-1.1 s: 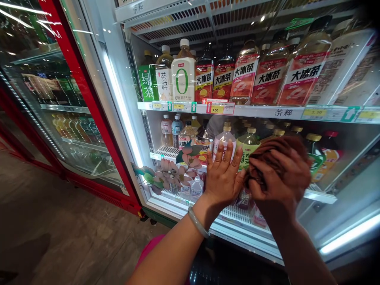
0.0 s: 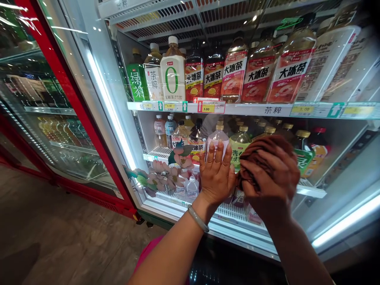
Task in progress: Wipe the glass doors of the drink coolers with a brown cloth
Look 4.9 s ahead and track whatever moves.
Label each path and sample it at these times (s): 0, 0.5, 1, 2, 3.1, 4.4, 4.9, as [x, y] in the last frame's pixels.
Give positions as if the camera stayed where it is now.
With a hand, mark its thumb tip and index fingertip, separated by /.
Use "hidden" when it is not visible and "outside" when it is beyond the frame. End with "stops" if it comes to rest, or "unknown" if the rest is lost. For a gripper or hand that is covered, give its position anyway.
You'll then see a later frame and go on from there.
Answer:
brown cloth: [266, 157] [273, 160] [295, 162] [324, 169] [332, 171] [242, 176] [243, 177]
left hand: [230, 168]/[229, 148] [229, 168]/[230, 148] [232, 169]/[233, 149] [258, 178]/[266, 156] [269, 184]/[282, 162] [211, 182]/[211, 161] [213, 179]/[212, 159]
right hand: [245, 172]/[243, 163] [254, 171]/[252, 163] [277, 172]/[275, 165] [296, 177]/[295, 171] [305, 180]/[307, 172] [227, 186]/[224, 182] [227, 187]/[225, 183]

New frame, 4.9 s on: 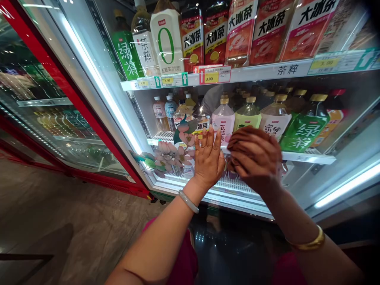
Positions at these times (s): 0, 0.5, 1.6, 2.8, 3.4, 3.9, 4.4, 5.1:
brown cloth: [252, 146] [258, 151] [316, 149] outside [365, 141] [354, 136] [344, 132] [258, 141]
left hand: [220, 153]/[219, 131] [233, 156]/[237, 133] [274, 159]/[294, 134] [291, 166]/[322, 141] [292, 164]/[317, 138] [268, 161]/[284, 136] [253, 158]/[265, 133] [232, 153]/[236, 130]
right hand: [235, 158]/[233, 154] [242, 161]/[240, 156] [290, 161]/[291, 155] [345, 161]/[359, 147] [326, 160]/[326, 146] [315, 153]/[320, 139] [302, 150]/[310, 134] [243, 155]/[239, 150]

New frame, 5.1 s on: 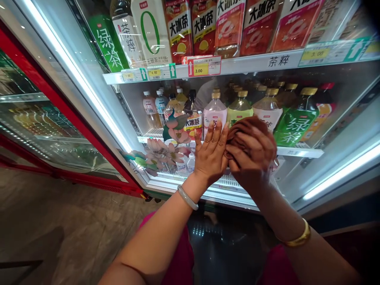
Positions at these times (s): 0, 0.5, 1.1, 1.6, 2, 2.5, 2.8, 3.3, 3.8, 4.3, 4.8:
brown cloth: [248, 136] [229, 136] [209, 146] [205, 138] [206, 118] [192, 96] [192, 101] [127, 9] [138, 6] outside outside
left hand: [223, 150]/[226, 125] [205, 149]/[203, 124] [187, 141]/[182, 118] [188, 135]/[186, 115] [189, 134]/[187, 115] [184, 132]/[177, 111] [163, 124]/[145, 98] [112, 19]/outside [125, 34]/outside [137, 36]/outside outside
right hand: [233, 151]/[229, 146] [213, 151]/[211, 146] [200, 158]/[194, 152] [198, 155]/[192, 143] [199, 139]/[192, 124] [188, 121]/[178, 107] [192, 118]/[179, 112] [125, 41]/[112, 26] [134, 35]/[124, 23] [163, 21]/[147, 4] outside

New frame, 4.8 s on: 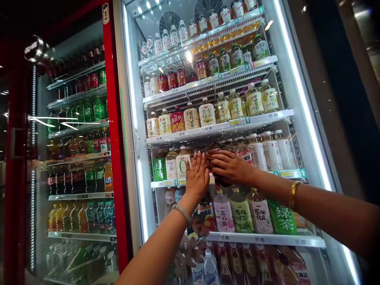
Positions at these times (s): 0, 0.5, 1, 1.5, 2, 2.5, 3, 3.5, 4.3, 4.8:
brown cloth: [220, 165] [226, 161] [238, 154] [246, 149] [250, 150] [260, 147] [274, 142] [287, 145] [285, 164] [283, 172]
left hand: [205, 169]/[204, 154] [211, 168]/[208, 154] [224, 162]/[224, 146] [230, 159]/[227, 143] [236, 160]/[227, 146] [253, 164]/[249, 146] [258, 160]/[253, 142] [260, 163]/[255, 145] [263, 172]/[259, 153] [267, 180]/[262, 161]
right hand: [216, 174]/[212, 170] [223, 172]/[218, 166] [234, 165]/[229, 156] [241, 160]/[237, 151] [246, 163]/[243, 152] [257, 158]/[253, 146] [267, 155]/[262, 143] [279, 156]/[276, 144] [283, 180]/[274, 170] [278, 186]/[272, 177]

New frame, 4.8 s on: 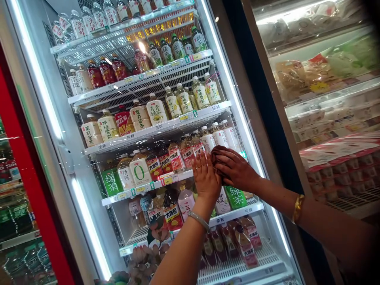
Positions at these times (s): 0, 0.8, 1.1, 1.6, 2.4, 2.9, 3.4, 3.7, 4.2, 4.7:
brown cloth: [222, 162] [243, 185] [235, 175] [237, 185] [218, 202] [203, 208] [187, 205] [194, 207] [186, 217] [178, 217]
left hand: [213, 170]/[208, 154] [220, 188]/[215, 172] [222, 193]/[218, 176] [214, 208]/[210, 193] [206, 216]/[201, 200] [207, 224]/[197, 201] [189, 208]/[183, 198] [201, 213]/[198, 203] [193, 220]/[186, 211] [185, 220]/[176, 212]
right hand: [220, 175]/[213, 167] [241, 192]/[236, 187] [231, 184]/[228, 177] [232, 195]/[231, 186] [214, 211]/[209, 209] [211, 222]/[205, 199] [210, 203]/[203, 191] [207, 210]/[200, 200] stops

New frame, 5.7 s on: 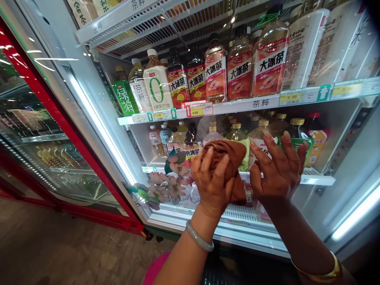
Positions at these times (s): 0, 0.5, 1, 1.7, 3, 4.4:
brown cloth: [224, 162] [235, 168] [198, 149] [212, 154] [236, 167] [213, 157]
left hand: [231, 171]/[227, 157] [235, 181]/[243, 168] [194, 155]/[192, 144] [219, 164]/[211, 152] [238, 174]/[241, 164] [222, 168]/[211, 154]

